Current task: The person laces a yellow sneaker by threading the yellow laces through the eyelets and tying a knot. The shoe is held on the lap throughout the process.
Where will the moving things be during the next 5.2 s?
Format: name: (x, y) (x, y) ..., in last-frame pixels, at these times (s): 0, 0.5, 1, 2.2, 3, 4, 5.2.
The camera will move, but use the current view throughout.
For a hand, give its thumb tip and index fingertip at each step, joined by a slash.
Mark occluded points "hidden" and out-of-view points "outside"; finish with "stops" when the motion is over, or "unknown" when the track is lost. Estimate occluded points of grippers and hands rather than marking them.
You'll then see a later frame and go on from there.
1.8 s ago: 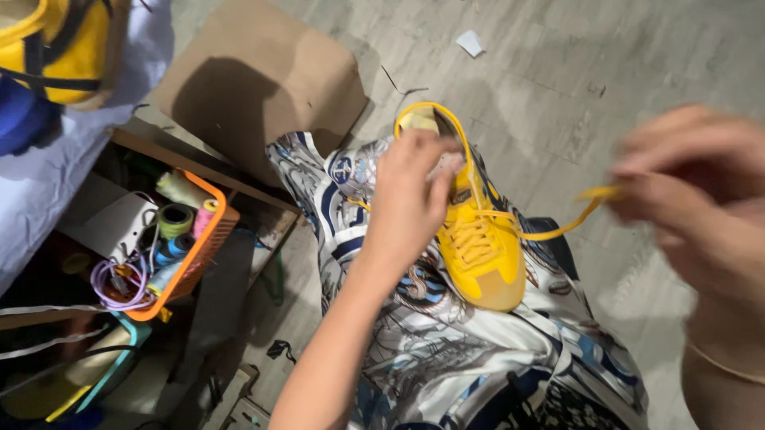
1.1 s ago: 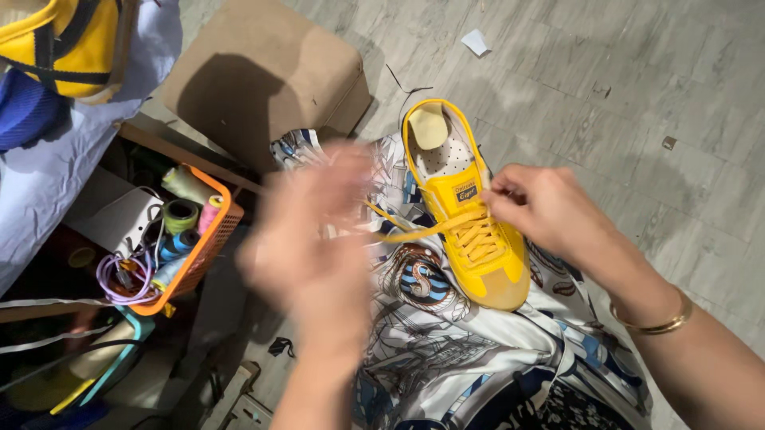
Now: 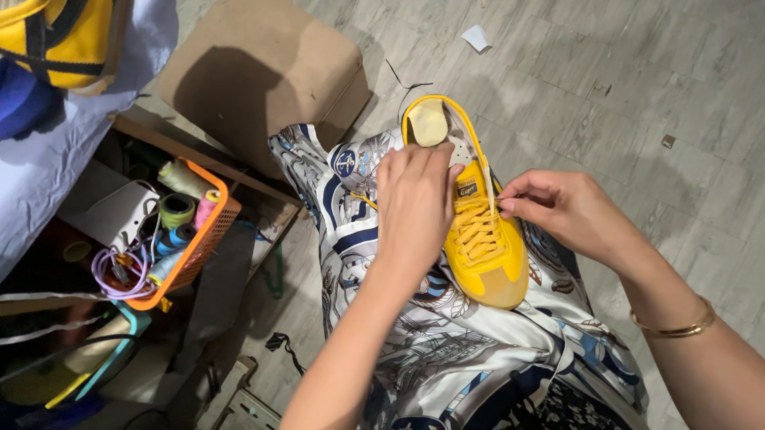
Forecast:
yellow sneaker: (469, 203) (474, 200) (474, 202) (477, 194) (478, 193) (484, 191) (449, 179)
yellow shoelace: (478, 222) (493, 209) (490, 212) (491, 212) (489, 212) (487, 213) (443, 188)
left hand: (461, 174)/(455, 160) (472, 178)/(465, 164) (466, 180)/(468, 163) (460, 182)/(441, 146) (479, 175)/(477, 170) (461, 188)/(459, 170) (386, 167)/(383, 163)
right hand: (508, 204)/(502, 202) (651, 154)/(651, 150) (577, 146)/(578, 140) (598, 182)/(576, 157) (707, 134)/(693, 112) (492, 180)/(495, 172) (449, 139)/(456, 145)

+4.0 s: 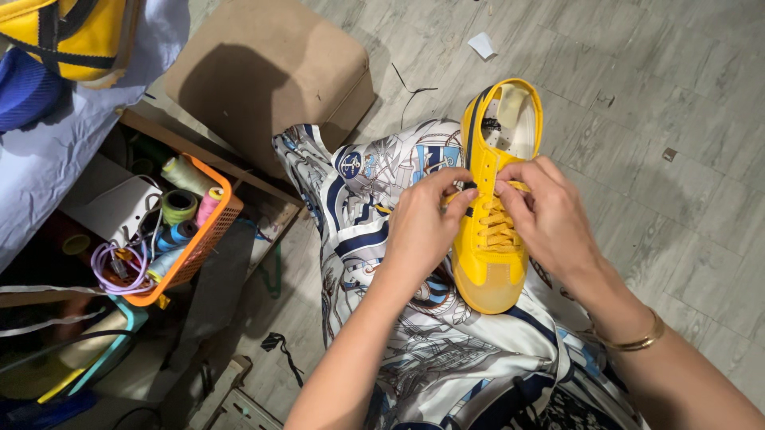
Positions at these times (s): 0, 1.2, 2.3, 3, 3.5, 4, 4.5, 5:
yellow sneaker: (493, 197) (457, 184) (469, 174) (468, 177) (483, 179) (476, 180) stops
yellow shoelace: (495, 220) (451, 193) (464, 196) (465, 195) (480, 194) (473, 198) stops
left hand: (470, 194)/(468, 175) (394, 169)/(392, 166) (506, 253)/(420, 187) (496, 248)/(415, 191) (505, 250)/(424, 187) (490, 248)/(422, 197) (494, 248)/(427, 196) (497, 244)/(426, 195)
right hand: (501, 187)/(504, 179) (459, 144)/(465, 151) (468, 152)/(469, 149) (485, 157)/(484, 134) (507, 186)/(504, 174) (537, 203)/(524, 205) (538, 124)/(528, 118) (490, 173)/(486, 145)

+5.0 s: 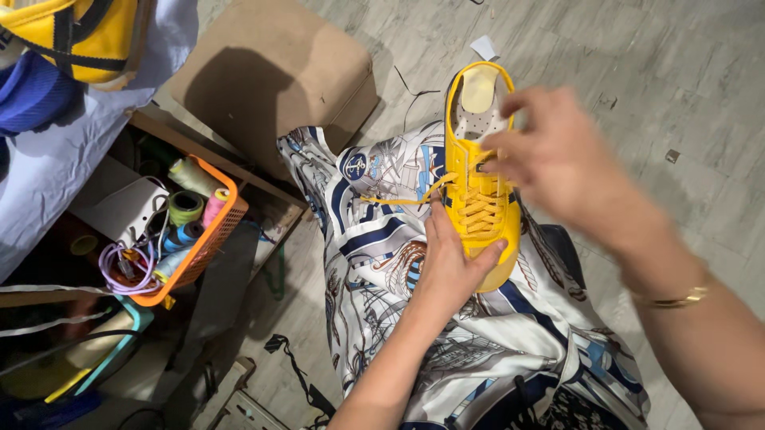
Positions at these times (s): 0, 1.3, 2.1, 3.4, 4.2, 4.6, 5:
yellow sneaker: (480, 179) (477, 183) (473, 180) (484, 170) (481, 173) (479, 180) (467, 186)
yellow shoelace: (478, 201) (489, 209) (475, 214) (494, 198) (480, 198) (487, 202) (473, 200)
left hand: (502, 245)/(431, 196) (464, 207)/(459, 186) (463, 210)/(452, 197) (480, 195)/(466, 166) (402, 185)/(376, 176) (447, 175)/(426, 137) (422, 180)/(409, 144)
right hand: (494, 174)/(490, 147) (482, 176)/(494, 157) (476, 180)/(491, 163) (502, 159)/(503, 142) (495, 156)/(486, 140) (491, 171)/(488, 151) (543, 173)/(541, 157)

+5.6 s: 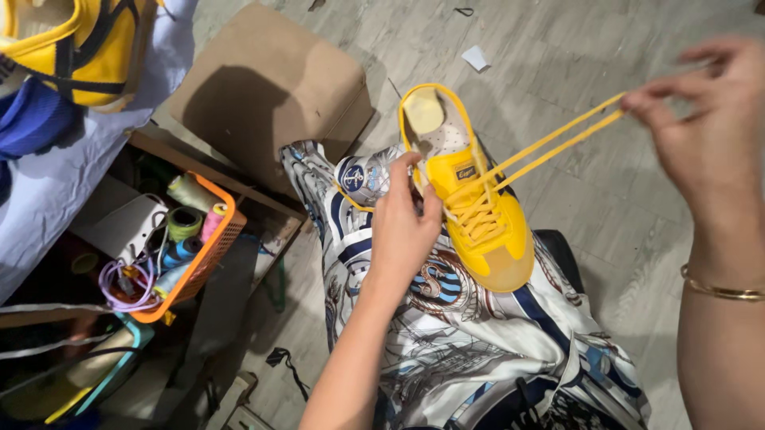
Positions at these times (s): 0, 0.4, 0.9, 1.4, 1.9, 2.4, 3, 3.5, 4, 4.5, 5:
yellow shoelace: (478, 203) (476, 215) (481, 206) (477, 217) (484, 209) (484, 213) (478, 218) (471, 219) (463, 222) (479, 220) (479, 217)
left hand: (429, 188)/(415, 154) (437, 183)/(423, 147) (456, 156)/(454, 130) (457, 177)/(458, 167) (464, 170)/(459, 161) (458, 196)/(476, 153) (458, 197)/(471, 174) (455, 197)/(461, 186) (434, 187)/(467, 178) (455, 217)/(462, 202) (453, 209)/(456, 189)
right hand: (614, 103)/(632, 79) (503, 191)/(485, 184) (486, 147)/(498, 118) (489, 149)/(486, 122) (534, 142)/(523, 137) (504, 193)/(497, 177) (487, 200)/(484, 186) (478, 211)/(482, 190) (472, 213)/(470, 197) (479, 206)/(502, 196) (483, 202)/(478, 190)

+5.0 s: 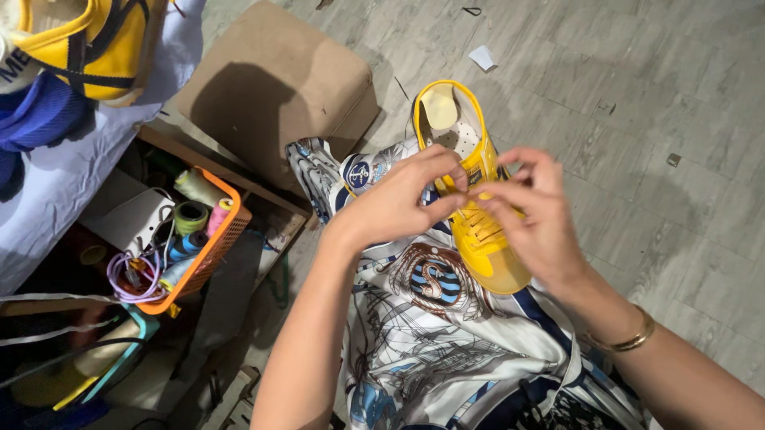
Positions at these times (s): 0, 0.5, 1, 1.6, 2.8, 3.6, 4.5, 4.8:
yellow shoelace: (478, 217) (464, 217) (460, 219) (446, 209) (454, 210) (452, 215) (479, 212) (475, 209)
left hand: (452, 209)/(455, 189) (427, 201)/(441, 195) (421, 204)/(436, 200) (431, 199)/(444, 186) (275, 205)/(270, 200) (309, 216)/(304, 211) (472, 208)/(447, 175) (443, 215)/(426, 181)
right hand: (483, 202)/(477, 190) (471, 205)/(468, 193) (462, 205)/(463, 193) (454, 212)/(457, 197) (446, 195)/(441, 161) (439, 189)/(441, 188) (498, 172)/(504, 157) (478, 172)/(485, 168)

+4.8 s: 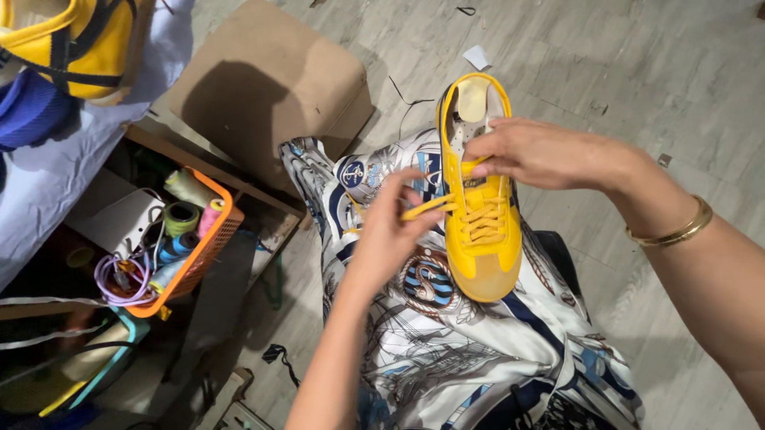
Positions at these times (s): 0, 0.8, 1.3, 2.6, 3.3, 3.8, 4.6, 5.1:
yellow shoelace: (472, 213) (469, 215) (469, 217) (483, 226) stops
left hand: (440, 218)/(422, 184) (393, 261)/(388, 248) (339, 363)/(340, 348) (476, 224)/(479, 206) (468, 218)/(465, 208) stops
right hand: (475, 175)/(482, 171) (490, 174)/(483, 165) (483, 175)/(476, 167) (490, 209)/(496, 193) (493, 211)/(488, 202) (489, 217)/(486, 192) (492, 212)/(489, 197) (494, 218)/(489, 205)

